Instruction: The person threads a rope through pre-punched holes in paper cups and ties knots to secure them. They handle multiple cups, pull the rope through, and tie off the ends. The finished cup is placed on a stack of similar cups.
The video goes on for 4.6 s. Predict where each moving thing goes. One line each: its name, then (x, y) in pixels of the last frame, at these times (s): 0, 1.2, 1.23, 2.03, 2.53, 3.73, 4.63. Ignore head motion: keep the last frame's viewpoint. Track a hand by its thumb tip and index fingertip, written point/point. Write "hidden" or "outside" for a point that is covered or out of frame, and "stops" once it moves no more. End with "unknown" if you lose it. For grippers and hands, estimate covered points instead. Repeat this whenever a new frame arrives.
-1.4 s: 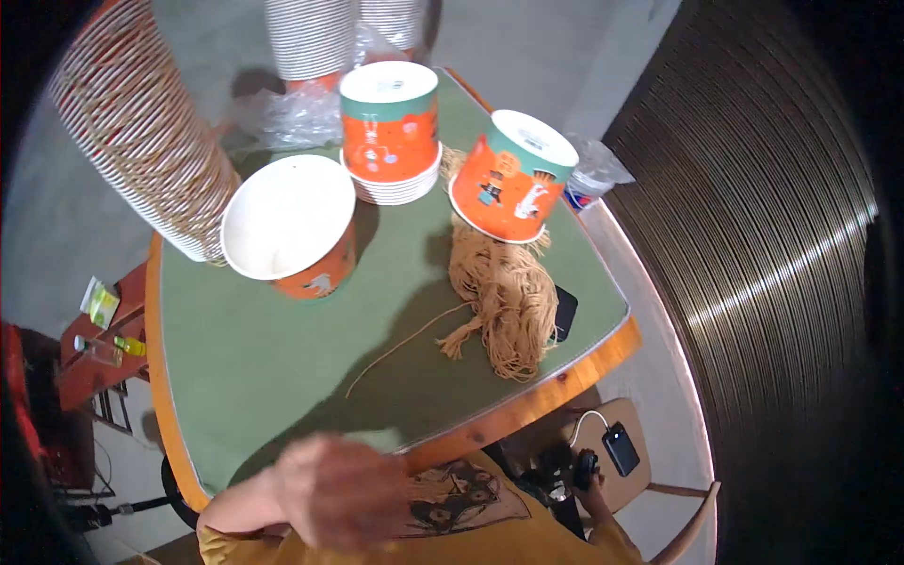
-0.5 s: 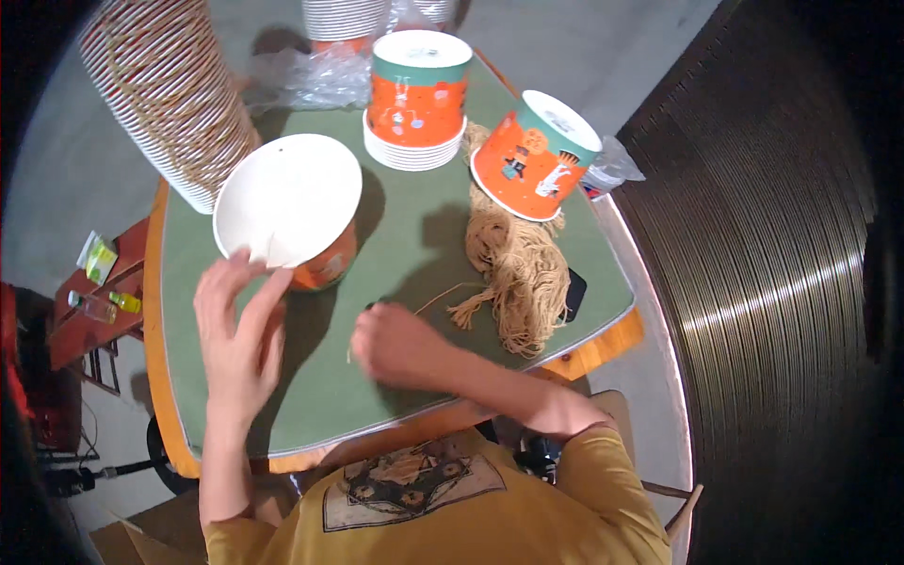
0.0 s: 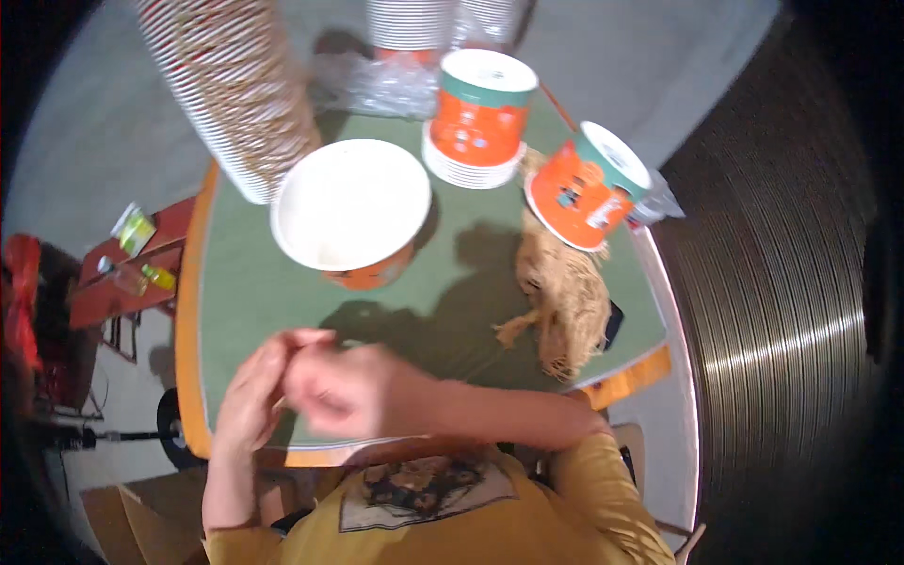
orange paper cup with white interior: (353, 215) (353, 215) (353, 215) (353, 215) (338, 217) (337, 218) (338, 258)
left hand: (278, 336)/(318, 334) (371, 338)/(362, 348) (370, 338)/(359, 346) (350, 321)/(340, 306) (351, 276)/(369, 246) (372, 258)/(383, 251) (374, 285)/(369, 288)
right hand: (307, 417)/(309, 403) (384, 342)/(385, 339) (384, 340)/(385, 337) (390, 318)/(395, 317) (395, 278)/(406, 271) (389, 269)/(399, 261) (402, 302)/(400, 321)

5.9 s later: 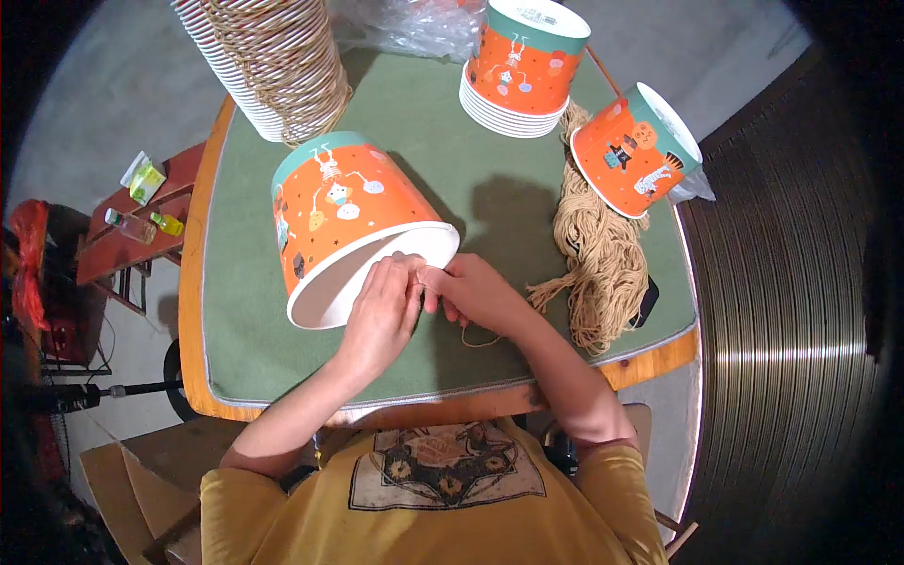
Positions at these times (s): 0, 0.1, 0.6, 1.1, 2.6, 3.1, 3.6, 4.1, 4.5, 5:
orange paper cup with white interior: (353, 226) (353, 225) (379, 206) (398, 200) (385, 201) (381, 202) stops
single tan rope strand: (468, 340) (468, 343) (455, 309) (442, 274) (445, 259) (439, 244) (436, 245) (440, 251) (435, 245) (439, 254)
left hand: (417, 290)/(415, 269) (414, 288)/(411, 274) (419, 286)/(422, 265) (435, 276)/(426, 269) (438, 261)/(438, 257) (435, 251)/(432, 237) (432, 248)/(425, 238) (427, 239)/(425, 249) (420, 227)/(418, 239) (416, 222)/(410, 234)
right hand: (425, 276)/(429, 296) (433, 279)/(439, 289) (422, 276)/(421, 269) (438, 249)/(442, 240) (459, 267)/(452, 258) (454, 262)/(452, 235) (446, 255)/(453, 248) (445, 264)/(456, 256) (441, 268)/(452, 263) (449, 276)/(457, 271)

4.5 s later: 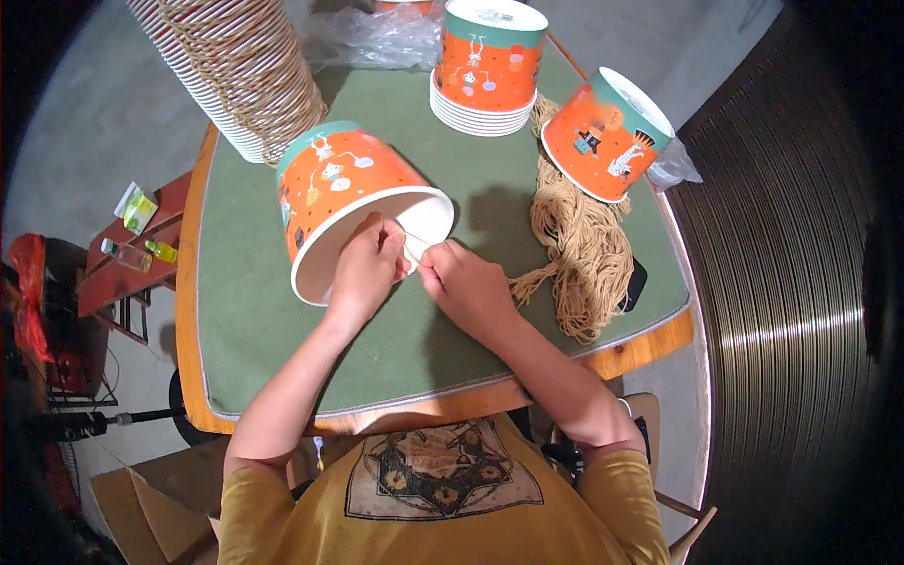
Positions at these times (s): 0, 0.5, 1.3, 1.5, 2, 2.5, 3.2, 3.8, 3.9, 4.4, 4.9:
single tan rope strand: (417, 247) (421, 256) (424, 263) (422, 266) (430, 263) (447, 278) (507, 303) stops
left hand: (400, 231)/(400, 243) (396, 227)/(392, 239) (415, 241)/(410, 244) (413, 248)/(403, 250) (418, 268)/(411, 262) (412, 264)/(402, 265) (416, 252)/(410, 259) (406, 262)/(403, 245) (404, 265)/(401, 244) (400, 278)/(404, 257) (391, 264)/(392, 258)
right hand: (424, 270)/(435, 264) (433, 277)/(440, 271) (433, 283)/(440, 277) (430, 281)/(437, 275) (442, 263)/(448, 254) (468, 282)/(474, 270) (419, 271)/(432, 264) (415, 263)/(423, 264) (416, 262)/(423, 264) (419, 262)/(424, 260) (416, 261)/(419, 255)

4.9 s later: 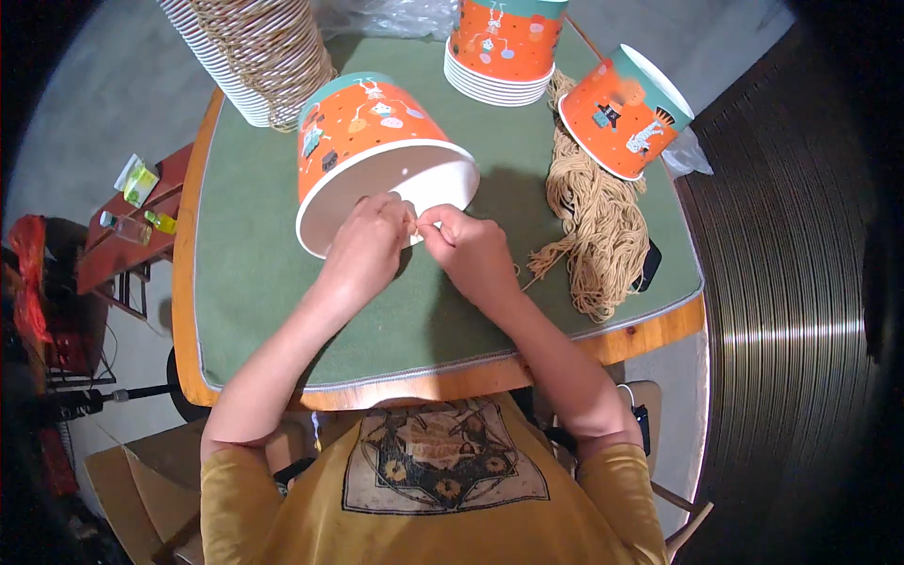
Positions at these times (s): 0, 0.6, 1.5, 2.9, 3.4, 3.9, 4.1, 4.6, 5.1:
orange paper cup with white interior: (379, 161) (385, 157) (372, 159) (360, 161) (380, 123) (400, 129) stops
single tan rope strand: (520, 282) (413, 229) (419, 236) (420, 250) (429, 202) (452, 183) (450, 172) (439, 211) (440, 213)
left hand: (399, 230)/(400, 224) (395, 249)/(394, 230) (396, 240)/(390, 233) (401, 253)/(401, 226) (370, 234)/(375, 205) (393, 224)/(392, 203) (400, 221)/(392, 205) (402, 222)/(399, 195) (390, 220)/(403, 220)
right hand: (426, 228)/(429, 222) (420, 228)/(419, 230) (424, 240)/(433, 235) (428, 260)/(438, 252) (439, 208)/(443, 206) (446, 189)/(441, 180) (435, 189)/(433, 183) (430, 224)/(445, 209) (428, 216)/(439, 206)

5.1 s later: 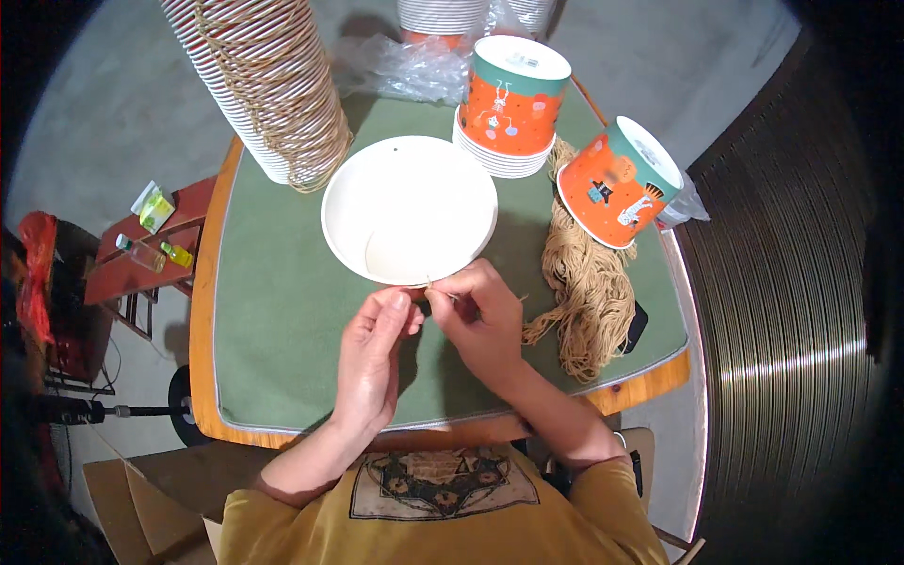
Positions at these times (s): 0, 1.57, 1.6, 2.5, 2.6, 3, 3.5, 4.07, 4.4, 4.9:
orange paper cup with white interior: (410, 212) (408, 213) (408, 213) (408, 210) (412, 207) (401, 210) (370, 208) (381, 219) (391, 211) (391, 198)
single tan rope strand: (444, 294) (439, 299) (439, 299) (440, 294) (445, 295) (423, 286) (439, 282) (432, 220) (451, 189) (451, 142)
left hand: (400, 299)/(411, 298) (403, 296)/(413, 299) (403, 296)/(413, 300) (401, 291)/(388, 275) (413, 289)/(410, 263) (376, 279)/(382, 259) (301, 243)/(300, 235) (294, 211)/(298, 211) (310, 190)/(313, 191) (330, 148)/(338, 158)
right hand: (432, 295)/(442, 288) (426, 300)/(439, 288) (426, 300)/(439, 289) (425, 296)/(437, 288) (425, 294)/(435, 286) (437, 304)/(443, 300) (515, 304)/(508, 315) (560, 224)/(528, 251) (522, 169)/(492, 192) (484, 134)/(462, 148)

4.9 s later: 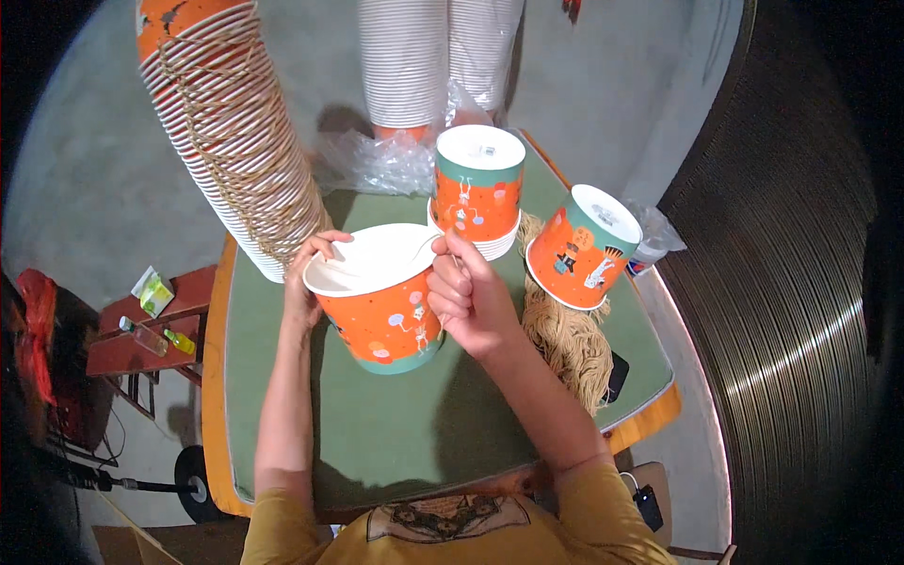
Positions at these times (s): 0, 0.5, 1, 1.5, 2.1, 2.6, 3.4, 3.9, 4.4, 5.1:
orange paper cup with white interior: (379, 294) (361, 299) (386, 286) (404, 282) (406, 285) (390, 278) (390, 283) (388, 281) (385, 281) (372, 283)
single tan rope strand: (424, 246) (393, 261) (436, 228) (467, 235) (446, 250) (438, 224) (429, 217) (420, 217) (418, 215) (394, 236)
left hand: (320, 251)/(328, 260) (281, 236)/(290, 230) (380, 294)/(383, 274) (429, 323)/(421, 309) (379, 280)/(373, 283) (389, 286)/(383, 287) (376, 287)/(371, 245) (388, 296)/(386, 267) (392, 300)/(397, 265) (405, 303)/(411, 311)
right hand: (451, 234)/(434, 250) (424, 251)/(406, 272) (468, 235)/(452, 251) (499, 229)/(491, 250) (457, 235)/(458, 236) (405, 292)/(413, 284) (413, 293)/(421, 286) (411, 296)/(421, 290) (411, 295)/(425, 292) (419, 311)/(428, 303)

